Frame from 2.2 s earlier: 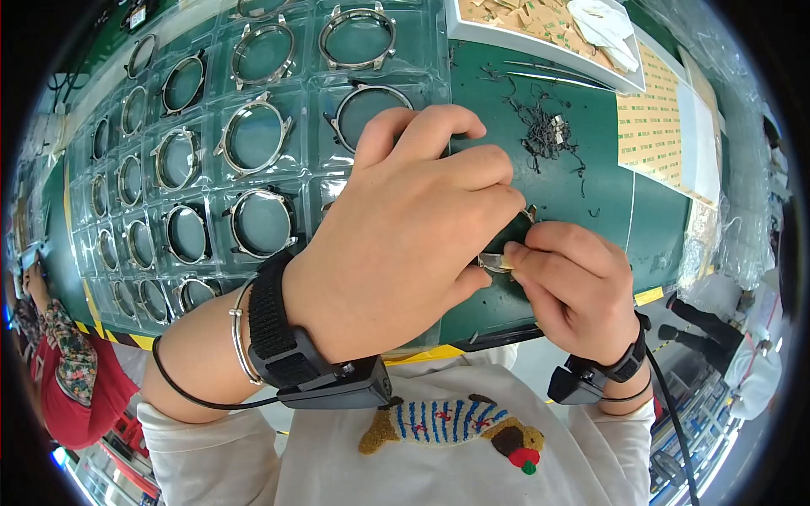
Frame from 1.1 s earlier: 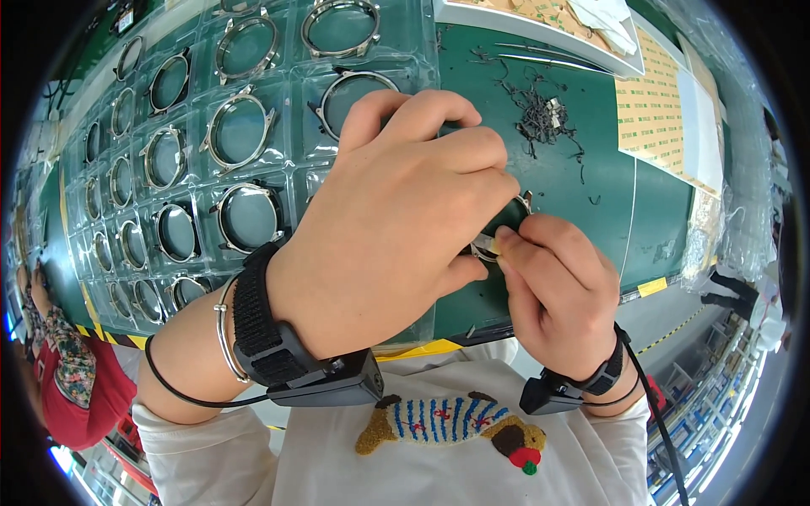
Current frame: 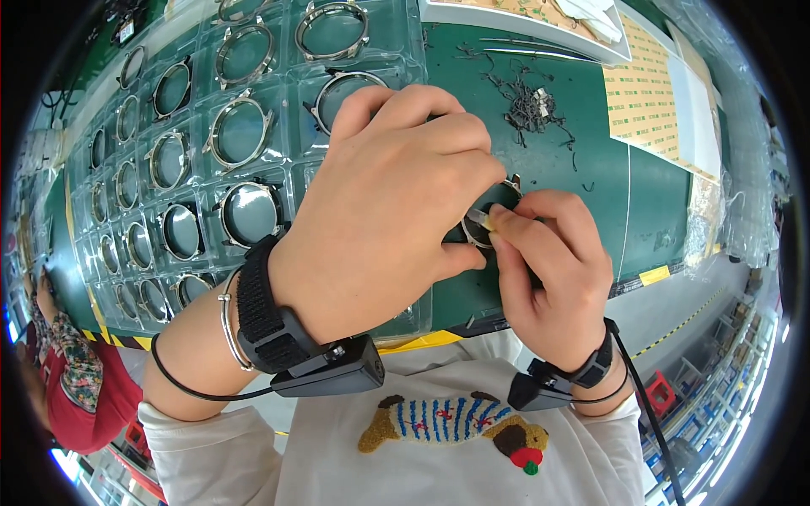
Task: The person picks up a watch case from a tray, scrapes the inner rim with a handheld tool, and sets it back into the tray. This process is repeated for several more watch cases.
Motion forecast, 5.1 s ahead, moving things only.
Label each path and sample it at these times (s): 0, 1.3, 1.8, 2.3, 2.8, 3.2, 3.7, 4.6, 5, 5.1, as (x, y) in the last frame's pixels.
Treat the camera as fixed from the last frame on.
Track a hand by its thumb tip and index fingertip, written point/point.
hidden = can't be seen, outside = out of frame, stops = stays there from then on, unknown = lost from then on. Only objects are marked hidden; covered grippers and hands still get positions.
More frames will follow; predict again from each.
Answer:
yellow-handled scraper knife: (490, 224) (530, 230) (530, 232) (540, 237) (656, 222) (511, 239) (511, 238) (540, 128) (623, 173) (613, 192)
left hand: (449, 248)/(487, 182) (474, 230)/(496, 193) (472, 232)/(501, 186) (459, 234)/(500, 185) (454, 239)/(497, 188) (448, 235)/(495, 186) (453, 238)/(497, 190) (445, 243)/(491, 192) (449, 243)/(498, 187) (454, 244)/(501, 181)
right hand: (498, 241)/(492, 222) (511, 239)/(517, 228) (512, 241)/(516, 232) (521, 247)/(525, 239) (593, 241)/(592, 230) (498, 245)/(495, 227) (500, 248)/(502, 232) (541, 129)/(531, 104) (596, 165)/(592, 134) (589, 188)/(584, 153)

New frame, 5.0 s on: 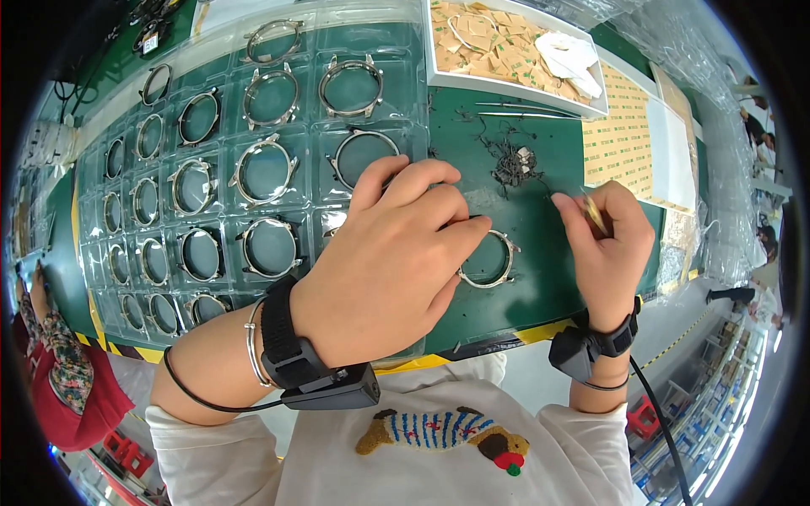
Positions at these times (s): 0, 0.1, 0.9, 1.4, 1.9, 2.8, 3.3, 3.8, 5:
yellow-handled scraper knife: (595, 215) (585, 232) (490, 282) (490, 284) (490, 284) (488, 280) (496, 268) (488, 280) (487, 281)
left hand: (439, 278)/(483, 231) (444, 279)/(486, 226) (445, 284)/(481, 236) (441, 283)/(480, 237) (448, 295)/(483, 239) (450, 290)/(483, 236) (453, 291)/(484, 235) (450, 291)/(479, 237) (446, 291)/(479, 241)
right hand: (571, 208)/(568, 181) (564, 229)/(560, 199) (509, 285)/(490, 272) (512, 284)/(493, 274) (504, 287)/(493, 278) (505, 286)/(493, 270) (511, 275)/(497, 261) (502, 288)/(492, 270) (502, 290)/(491, 273)

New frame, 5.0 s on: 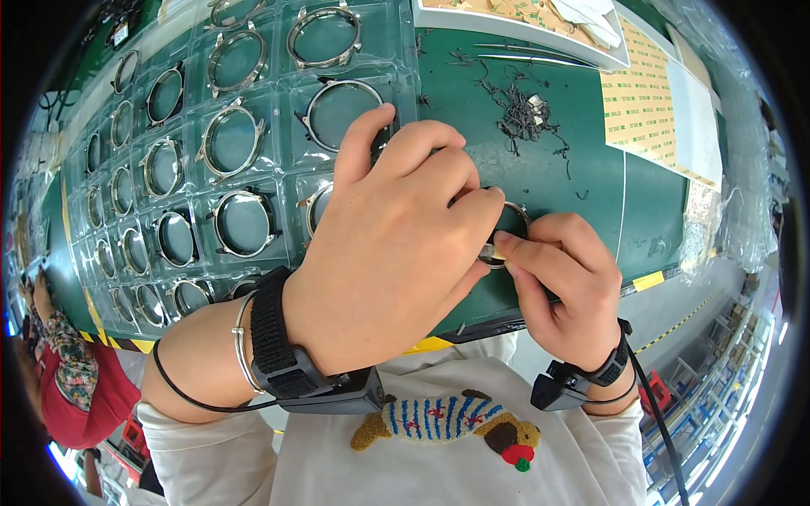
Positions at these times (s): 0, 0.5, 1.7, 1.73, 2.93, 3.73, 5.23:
yellow-handled scraper knife: (497, 253) (500, 253) (491, 246) (490, 245) (487, 233) (520, 233) (567, 262)
silver watch case: (502, 233) (504, 233) (496, 227) (495, 227) (491, 221) stops
left hand: (450, 264)/(487, 206) (455, 260)/(490, 205) (451, 258)/(485, 201) (451, 258)/(485, 201) (455, 253)/(484, 185) (449, 259)/(487, 186) (454, 257)/(494, 188)
right hand: (515, 263)/(501, 244) (522, 258)/(503, 244) (514, 255)/(497, 238) (513, 255)/(496, 237) (511, 242)/(495, 228) (527, 246)/(520, 220) (529, 256)/(522, 237)

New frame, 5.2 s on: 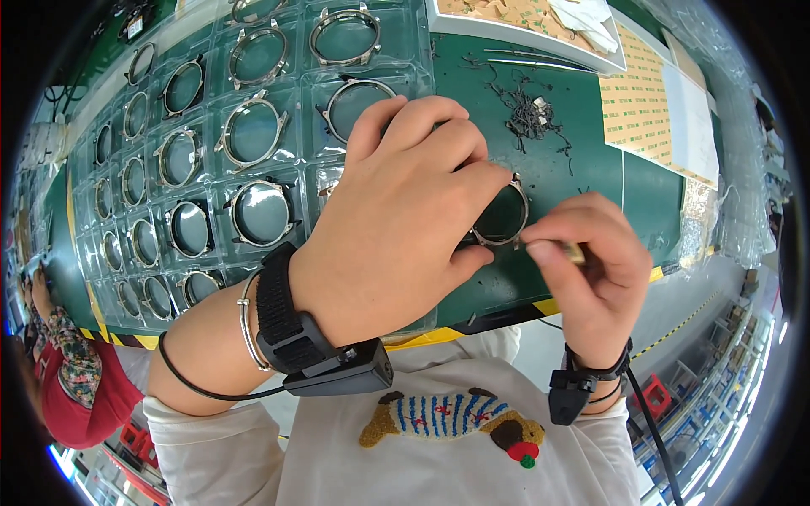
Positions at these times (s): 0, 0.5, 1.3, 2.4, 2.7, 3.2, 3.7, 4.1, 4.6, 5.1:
yellow-handled scraper knife: (572, 252) (571, 122) (616, 138) (494, 230) (493, 228) (504, 212) (535, 201) (589, 157) (591, 184) (584, 214)
silver watch case: (497, 211) (492, 210) (493, 211) (496, 218) (498, 218) (491, 210) (489, 210) (491, 212) (488, 214) (486, 228)
left hand: (464, 250)/(502, 183) (463, 254)/(499, 183) (463, 254)/(496, 181) (460, 260)/(496, 192) (462, 256)/(493, 188) (465, 247)/(484, 182) (467, 245)/(483, 179) (468, 250)/(486, 180) (464, 254)/(479, 186) (459, 265)/(511, 178)
right hand: (536, 247)/(530, 228) (554, 124)/(565, 136) (587, 144)/(580, 143) (510, 240)/(498, 224) (507, 240)/(498, 223) (519, 225)/(513, 205) (510, 190)/(514, 171) (557, 140)/(567, 141) (569, 175)/(569, 154) (578, 225)/(579, 205)

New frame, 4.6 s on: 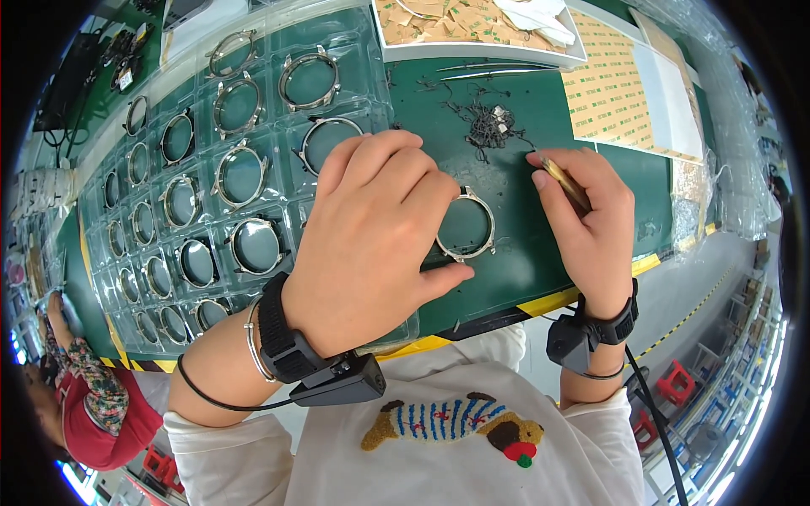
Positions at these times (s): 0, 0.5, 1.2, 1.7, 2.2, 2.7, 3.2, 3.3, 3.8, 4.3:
yellow-handled scraper knife: (564, 182) (561, 213) (465, 241) (467, 230) (566, 220) (550, 218) (545, 235) (544, 234) (541, 234) (540, 227)
silver watch case: (464, 225) (463, 239) (472, 230) (471, 229) (474, 208) (468, 212) (468, 212) (468, 212) (445, 245) (79, 201)
left hand: (446, 266)/(449, 201) (441, 276)/(477, 190) (444, 270)/(460, 205) (443, 260)/(456, 203) (429, 231)/(437, 202) (424, 254)/(460, 162) (420, 260)/(459, 168) (417, 254)/(458, 170) (427, 263)/(456, 210) (87, 212)/(79, 194)
right hand: (541, 176)/(539, 156) (556, 225)/(555, 205) (475, 249)/(475, 235) (480, 242)/(477, 229) (559, 225)/(562, 216) (536, 221)/(542, 208) (526, 236)/(533, 218) (524, 235)/(532, 217) (526, 232)/(531, 220) (526, 227)/(532, 216)

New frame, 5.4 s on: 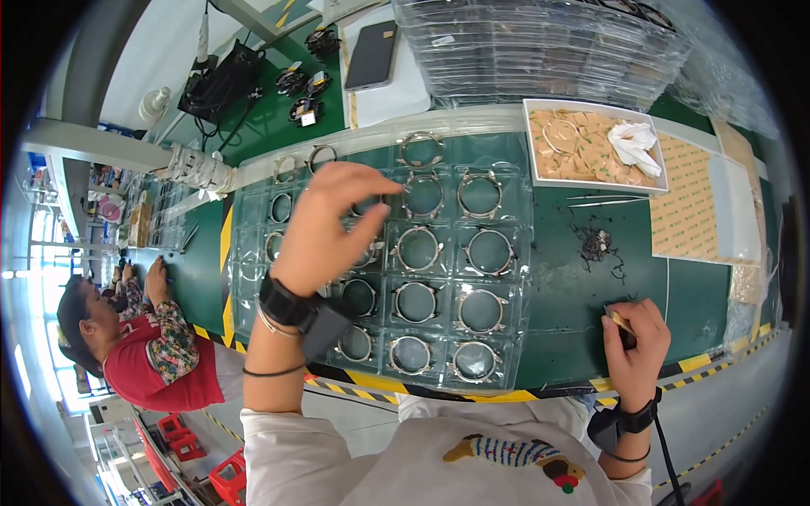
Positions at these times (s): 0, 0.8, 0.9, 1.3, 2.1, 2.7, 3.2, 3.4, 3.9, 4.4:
yellow-handled scraper knife: (620, 321) (631, 325) (631, 319) (632, 325) (632, 327) (677, 276) (671, 282) (673, 280) (684, 296) (642, 313)
watch case with dark lugs: (489, 252) (489, 252) (489, 252) (489, 252) (491, 252) (563, 305) (563, 305) (563, 305) (563, 305) (568, 312)
left hand: (368, 207)/(381, 184) outside (368, 503)/outside outside (473, 287)/(480, 274) (585, 385)/(593, 375) (598, 416)/(602, 400) (596, 378)/(597, 365) (509, 277)/(517, 257) (530, 345)/(585, 283)
right hand: (609, 319)/(614, 314) (619, 315)/(623, 308) (618, 314)/(621, 307) (620, 320)/(622, 313) (621, 318)/(625, 313) (694, 251)/(669, 261) (686, 253)/(663, 261) (690, 251)/(665, 262) (692, 285)/(665, 275) (637, 319)/(640, 298)

